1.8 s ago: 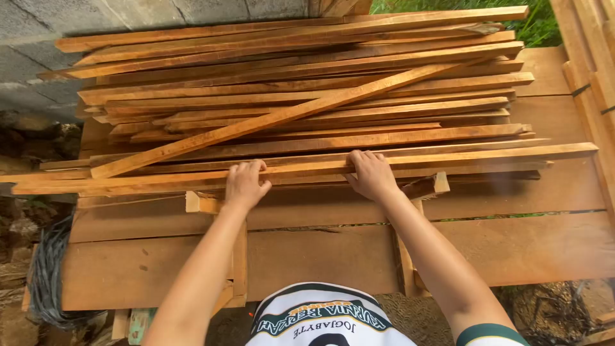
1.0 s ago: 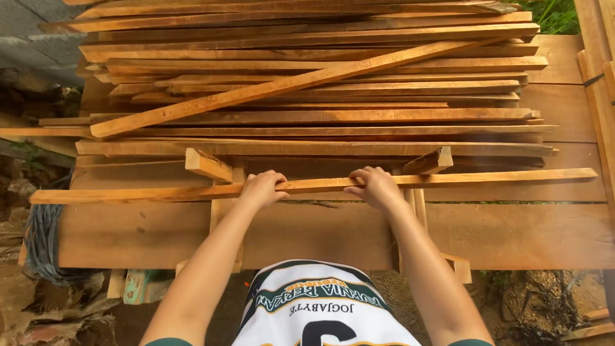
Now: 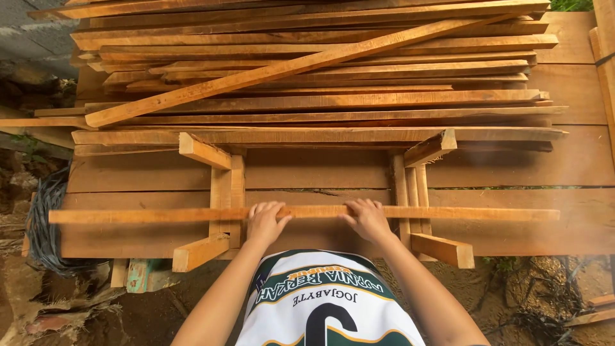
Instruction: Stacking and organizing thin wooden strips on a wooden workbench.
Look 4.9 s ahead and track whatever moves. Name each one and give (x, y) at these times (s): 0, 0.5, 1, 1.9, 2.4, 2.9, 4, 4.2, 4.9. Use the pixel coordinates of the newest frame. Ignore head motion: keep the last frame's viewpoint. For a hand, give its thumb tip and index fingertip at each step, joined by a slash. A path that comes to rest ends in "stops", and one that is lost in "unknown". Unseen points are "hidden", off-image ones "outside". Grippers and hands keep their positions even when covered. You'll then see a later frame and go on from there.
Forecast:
long wooden strip with a dark knot: (307, 211) (306, 229) (307, 229) (308, 228) (307, 229) (309, 230) (315, 173) stops
long rough-sawn wooden strip: (317, 136) (317, 136) (317, 136) (317, 136) (317, 136) (317, 136) (317, 136) (318, 134) (317, 171)
left hand: (290, 218)/(284, 205) (290, 232)/(284, 221) (293, 232)/(282, 216) (294, 231)/(286, 223) (293, 237)/(285, 223) (291, 235)/(288, 223) (300, 150)/(289, 129) (286, 147)/(284, 131) (269, 184)/(269, 172)
right hand: (342, 216)/(344, 204) (343, 235)/(346, 224) (343, 235)/(346, 225) (344, 235)/(346, 224) (342, 237)/(350, 228) (344, 237)/(347, 226) (342, 152)/(355, 130) (348, 148)/(353, 128) (367, 179)/(368, 167)

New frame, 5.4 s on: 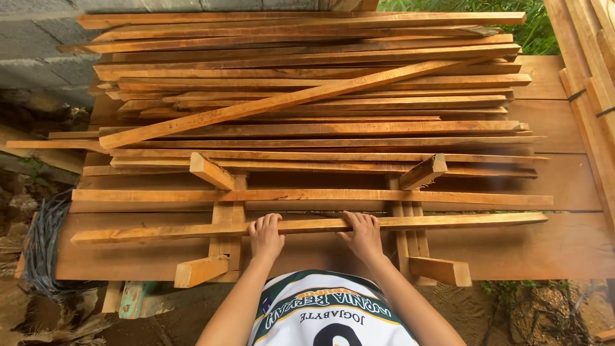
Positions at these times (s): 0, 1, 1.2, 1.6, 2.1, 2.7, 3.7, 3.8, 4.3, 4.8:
long rough-sawn wooden strip: (312, 226) (314, 249) stops
long orange wooden strip: (300, 97) (300, 97) (300, 97) (300, 97) (300, 97) (300, 97) (300, 97) (300, 97) (300, 97) (316, 105)
left hand: (282, 237)/(279, 220) (292, 256)/(284, 245) (292, 255)/(283, 245) (292, 255)/(282, 244) (292, 256)/(280, 251) (290, 253)/(281, 244) (295, 252)/(282, 249) (297, 253)/(277, 241) (313, 133)/(309, 128) (302, 113)/(297, 103)
right hand: (340, 235)/(344, 214) (339, 258)/(346, 246) (340, 258)/(347, 245) (340, 258)/(346, 245) (334, 256)/(343, 238) (333, 258)/(339, 245) (329, 258)/(341, 249) (329, 258)/(342, 250) (342, 121)/(350, 117) (359, 103)/(360, 84)

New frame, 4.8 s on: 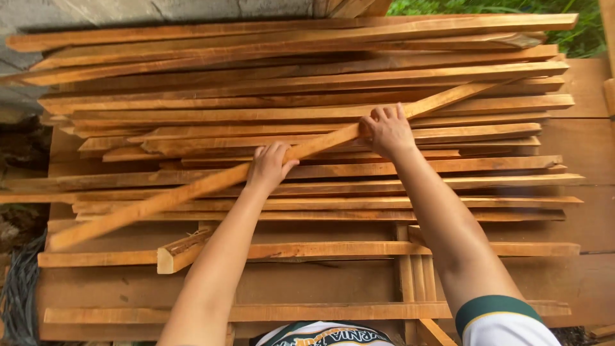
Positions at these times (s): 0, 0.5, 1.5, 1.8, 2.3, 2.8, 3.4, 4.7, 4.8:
long orange wooden strip: (312, 147) (322, 196) (315, 285) (316, 303) (317, 303) stops
left hand: (295, 161)/(289, 147) (272, 214)/(266, 193) (295, 307)/(284, 281) (294, 330)/(286, 299) (295, 327)/(281, 297) stops
right hand: (365, 142)/(365, 119) (369, 210)/(384, 184) (353, 294)/(358, 279) (357, 307)/(362, 297) (342, 318)/(352, 302) (340, 317)/(354, 299) (340, 318)/(348, 299) (330, 327)/(346, 299) (330, 327)/(345, 300)

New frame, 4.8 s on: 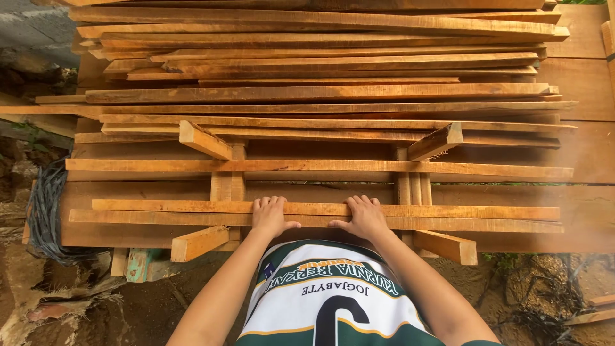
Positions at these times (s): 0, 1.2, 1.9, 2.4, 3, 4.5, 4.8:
pale wooden strip with a split end: (332, 123) (329, 121) (332, 96) (329, 186) (326, 187) (329, 202) (330, 203)
left hand: (299, 226)/(284, 203) (292, 136)/(282, 124) (282, 105)/(273, 85) (282, 197)/(276, 179) (284, 195)/(282, 181) (302, 235)/(284, 191) (294, 239)/(287, 196)
right hand: (331, 223)/(346, 205) (352, 132)/(364, 123) (378, 105)/(384, 82) (370, 194)/(374, 173) (353, 196)/(355, 181) (338, 203)/(355, 200) (339, 205)/(356, 202)

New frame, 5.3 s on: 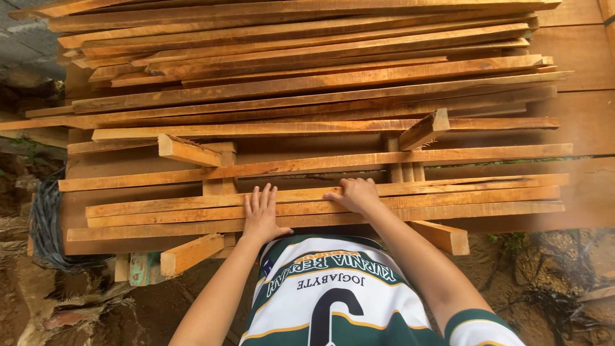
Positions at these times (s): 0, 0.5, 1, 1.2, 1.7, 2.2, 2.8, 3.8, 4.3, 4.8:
tapered brown wooden strip: (325, 126) (325, 126) (325, 126) (325, 126) (325, 126) (325, 126) (325, 126) (325, 126) (312, 126) (307, 100)
left hand: (289, 232)/(275, 188) (281, 234)/(275, 189) (287, 232)/(285, 190) (294, 234)/(288, 189) (290, 240)/(288, 199) (304, 221)/(291, 189) (306, 207)/(292, 190) (286, 150)/(277, 130) (278, 138)/(276, 121) (256, 115)/(253, 92)
right hand: (325, 195)/(342, 190) (317, 231)/(323, 184) (332, 231)/(332, 185) (333, 233)/(332, 183) (314, 208)/(335, 191) (313, 206)/(337, 191) (308, 194)/(339, 188) (345, 139)/(355, 119) (353, 132)/(358, 113) (346, 107)/(358, 80)

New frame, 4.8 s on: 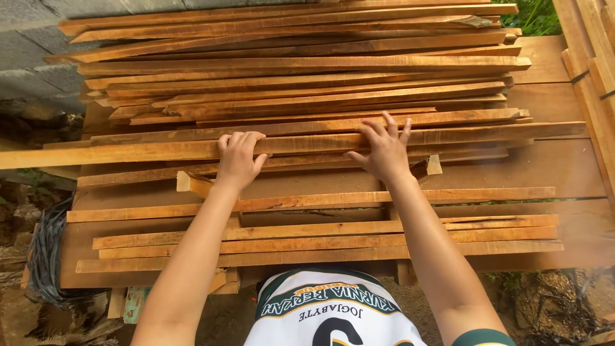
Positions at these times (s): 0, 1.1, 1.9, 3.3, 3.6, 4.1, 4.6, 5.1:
tapered brown wooden strip: (312, 144) (321, 248) (326, 252) (323, 259) stops
left hand: (265, 157)/(264, 137) (283, 262)/(282, 247) (275, 265)/(274, 250) (291, 270)/(284, 256) (289, 271)/(283, 256) (280, 265)/(284, 253) stops
right hand: (348, 151)/(358, 128) (351, 256)/(356, 242) (349, 263)/(352, 247) (318, 247)/(330, 226) (315, 246)/(328, 221) (336, 269)/(341, 252) (334, 269)/(341, 254) (342, 270)/(344, 253)

